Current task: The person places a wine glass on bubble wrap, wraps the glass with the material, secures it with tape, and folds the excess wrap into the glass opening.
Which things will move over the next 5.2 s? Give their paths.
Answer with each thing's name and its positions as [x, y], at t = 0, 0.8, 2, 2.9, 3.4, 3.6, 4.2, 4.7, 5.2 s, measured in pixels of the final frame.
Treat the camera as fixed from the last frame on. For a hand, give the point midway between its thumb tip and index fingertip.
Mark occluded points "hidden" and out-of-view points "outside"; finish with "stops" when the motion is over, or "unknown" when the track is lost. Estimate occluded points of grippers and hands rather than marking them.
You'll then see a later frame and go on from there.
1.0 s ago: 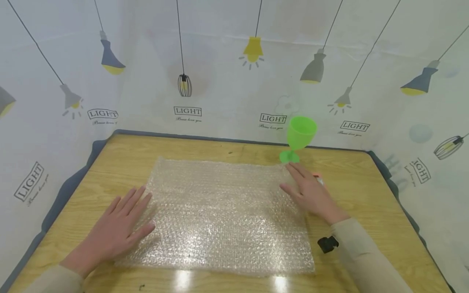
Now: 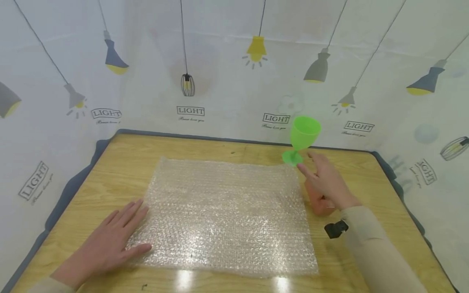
green plastic wine glass: [301, 139] [301, 139] [301, 139] [292, 130] [287, 134] [284, 136] [272, 142] [260, 151] [248, 161]
left hand: [155, 221] [151, 231] [152, 231] [156, 228] unknown
right hand: [300, 157] [307, 144] [305, 131] [297, 123] [291, 126] [289, 128] [278, 135] [265, 141] [255, 147]

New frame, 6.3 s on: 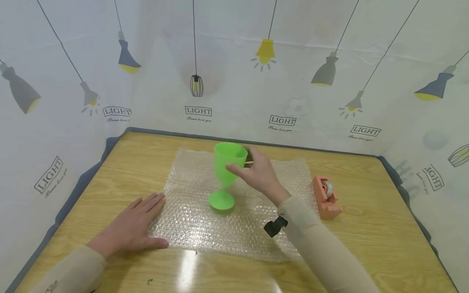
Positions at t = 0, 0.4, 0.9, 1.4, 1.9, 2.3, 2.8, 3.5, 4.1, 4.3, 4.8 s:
green plastic wine glass: [227, 173] [215, 179] [202, 185] [192, 193] [183, 197] [181, 198] [180, 199] [178, 200] [180, 200] [182, 200] [186, 201]
right hand: [233, 156] [222, 162] [210, 166] [201, 172] [192, 177] [190, 178] [191, 179] [186, 181] [189, 181] [191, 181] [198, 181]

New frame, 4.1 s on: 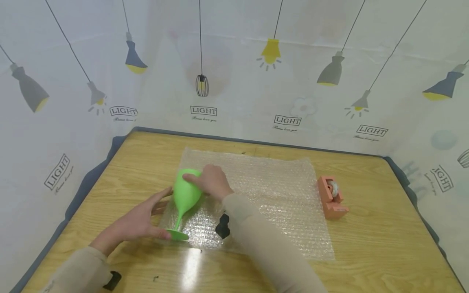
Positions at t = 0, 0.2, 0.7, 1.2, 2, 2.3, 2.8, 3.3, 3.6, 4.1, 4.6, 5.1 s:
green plastic wine glass: [185, 199] [187, 198] [191, 199] [196, 199] [204, 200] [205, 200] [209, 200] [212, 201] [214, 202] [215, 202] [218, 202] [223, 201]
left hand: [176, 206] [177, 204] [180, 194] [186, 190] [194, 185] [197, 184] [204, 184] [210, 185] [214, 185] [216, 182] [221, 184] [225, 185]
right hand: [194, 180] [196, 180] [203, 180] [210, 181] [220, 184] [222, 184] [223, 186] [221, 189] [223, 190] [226, 191] [233, 191] [236, 190]

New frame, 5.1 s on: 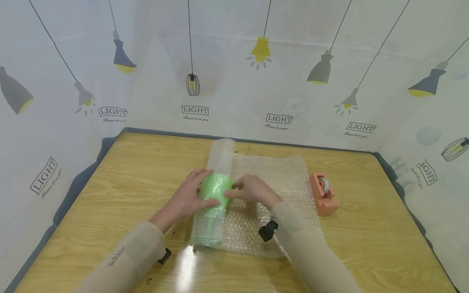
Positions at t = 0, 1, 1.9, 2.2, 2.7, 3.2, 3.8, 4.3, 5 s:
green plastic wine glass: [215, 200] [220, 201] [227, 201] [229, 201] [230, 201] [227, 202] [228, 203] [231, 203] [235, 204]
left hand: [218, 184] [226, 185] [234, 186] [237, 187] [238, 183] [224, 180] [224, 183] [230, 183] [237, 184]
right hand: [229, 189] [233, 193] [243, 186] [241, 187] [241, 188] [241, 189] [243, 192] [247, 195] [252, 197]

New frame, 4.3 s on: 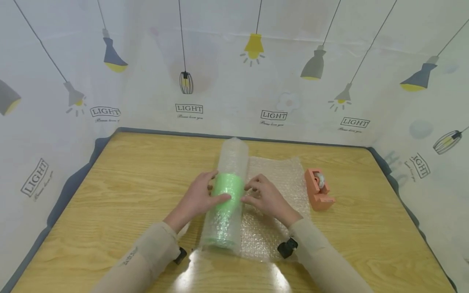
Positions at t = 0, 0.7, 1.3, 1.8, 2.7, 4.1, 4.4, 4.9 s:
green plastic wine glass: [227, 201] [231, 202] [236, 203] [240, 203] [242, 204] [240, 204] stops
left hand: [225, 181] [233, 182] [239, 184] [244, 184] [235, 182] [236, 184] stops
right hand: [243, 193] [247, 194] [251, 191] [250, 192] [256, 193] [260, 195] [258, 195] [255, 195]

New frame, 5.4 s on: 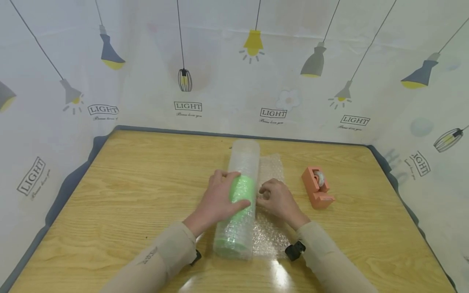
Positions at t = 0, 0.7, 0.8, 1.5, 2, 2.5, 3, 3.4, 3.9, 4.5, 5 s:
green plastic wine glass: [240, 203] [245, 204] [245, 204] [246, 205] [248, 205] [249, 205] [240, 206] [243, 206] [245, 207] [247, 207] [250, 208]
right hand: [258, 195] [260, 190] [260, 190] [262, 193] [267, 194] [265, 195] [257, 196] [260, 195] [261, 191] [261, 193] [266, 192]

